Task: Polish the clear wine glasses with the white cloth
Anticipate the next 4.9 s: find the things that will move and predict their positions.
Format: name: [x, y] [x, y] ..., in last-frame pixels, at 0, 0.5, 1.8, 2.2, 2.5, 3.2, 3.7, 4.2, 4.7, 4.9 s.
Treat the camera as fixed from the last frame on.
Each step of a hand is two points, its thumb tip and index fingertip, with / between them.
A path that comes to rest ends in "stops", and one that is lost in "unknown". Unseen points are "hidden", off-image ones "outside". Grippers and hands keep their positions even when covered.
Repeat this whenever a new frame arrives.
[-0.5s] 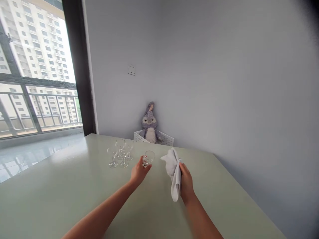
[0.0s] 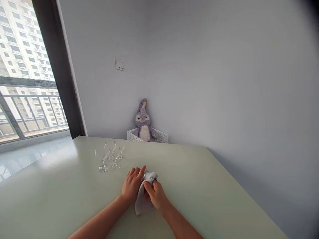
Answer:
clear wine glass: [146, 179] [151, 179] [148, 184] [149, 183] [149, 179] [146, 170] [156, 184] [158, 175] [156, 174] [150, 180]
white cloth: [146, 191] [158, 192] [156, 192] [155, 192] [153, 190] [172, 165] [157, 184] [158, 175] [156, 181] [153, 189]
left hand: [141, 178]/[145, 167] [151, 185]/[149, 176] [149, 184]/[146, 194] [149, 187]/[146, 193] [147, 182]/[148, 180] [144, 171]/[146, 177] [155, 195]/[154, 193] [151, 180]/[150, 168] [154, 186]/[153, 168] [152, 184]/[156, 170]
right hand: [144, 182]/[143, 187] [159, 185]/[157, 187] [159, 184]/[154, 186] [159, 182]/[154, 183] [158, 177]/[154, 179] [172, 170]/[169, 170] [158, 177]/[157, 185] [162, 173]/[159, 171] [153, 183]/[152, 180] [154, 187]/[151, 185]

